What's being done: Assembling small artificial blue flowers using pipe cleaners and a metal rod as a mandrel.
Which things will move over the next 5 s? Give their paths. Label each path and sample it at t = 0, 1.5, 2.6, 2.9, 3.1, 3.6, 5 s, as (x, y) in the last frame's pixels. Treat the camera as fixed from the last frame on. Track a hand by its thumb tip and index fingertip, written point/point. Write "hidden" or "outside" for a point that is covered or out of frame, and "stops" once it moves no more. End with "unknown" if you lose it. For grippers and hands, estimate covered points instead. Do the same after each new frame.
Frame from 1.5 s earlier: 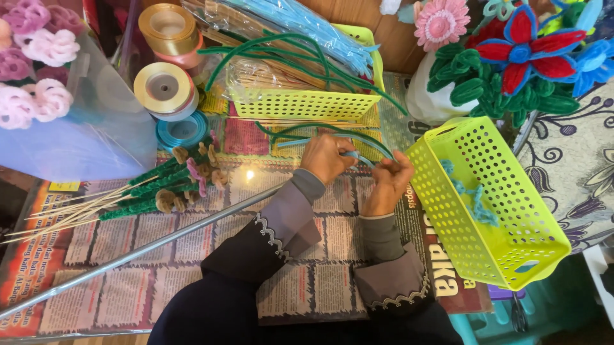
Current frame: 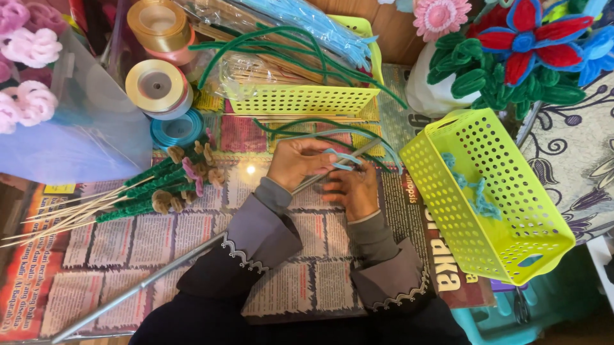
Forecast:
coiled light blue pipe cleaner: (343, 160) (322, 171) stops
left hand: (330, 156)/(332, 148) (312, 172)/(318, 165) (319, 183)/(320, 175) (320, 182)/(320, 174) (320, 180)/(321, 171) stops
right hand: (345, 172)/(354, 159) (330, 181)/(331, 175) (334, 184)/(328, 170) (334, 182)/(331, 173) (332, 182)/(334, 170) (334, 180)/(331, 167) (329, 181)/(337, 168)

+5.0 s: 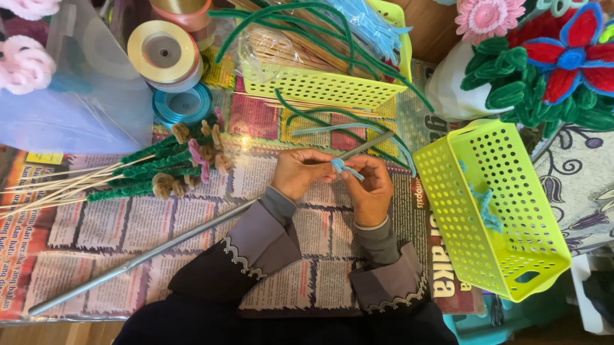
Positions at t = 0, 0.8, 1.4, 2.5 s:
left hand: (332, 165)/(335, 159) (334, 176)/(339, 168) (336, 182)/(338, 174) (328, 179)/(331, 172)
right hand: (344, 172)/(355, 160) (353, 172)/(356, 162) (353, 172)/(356, 163) (341, 180)/(373, 139)

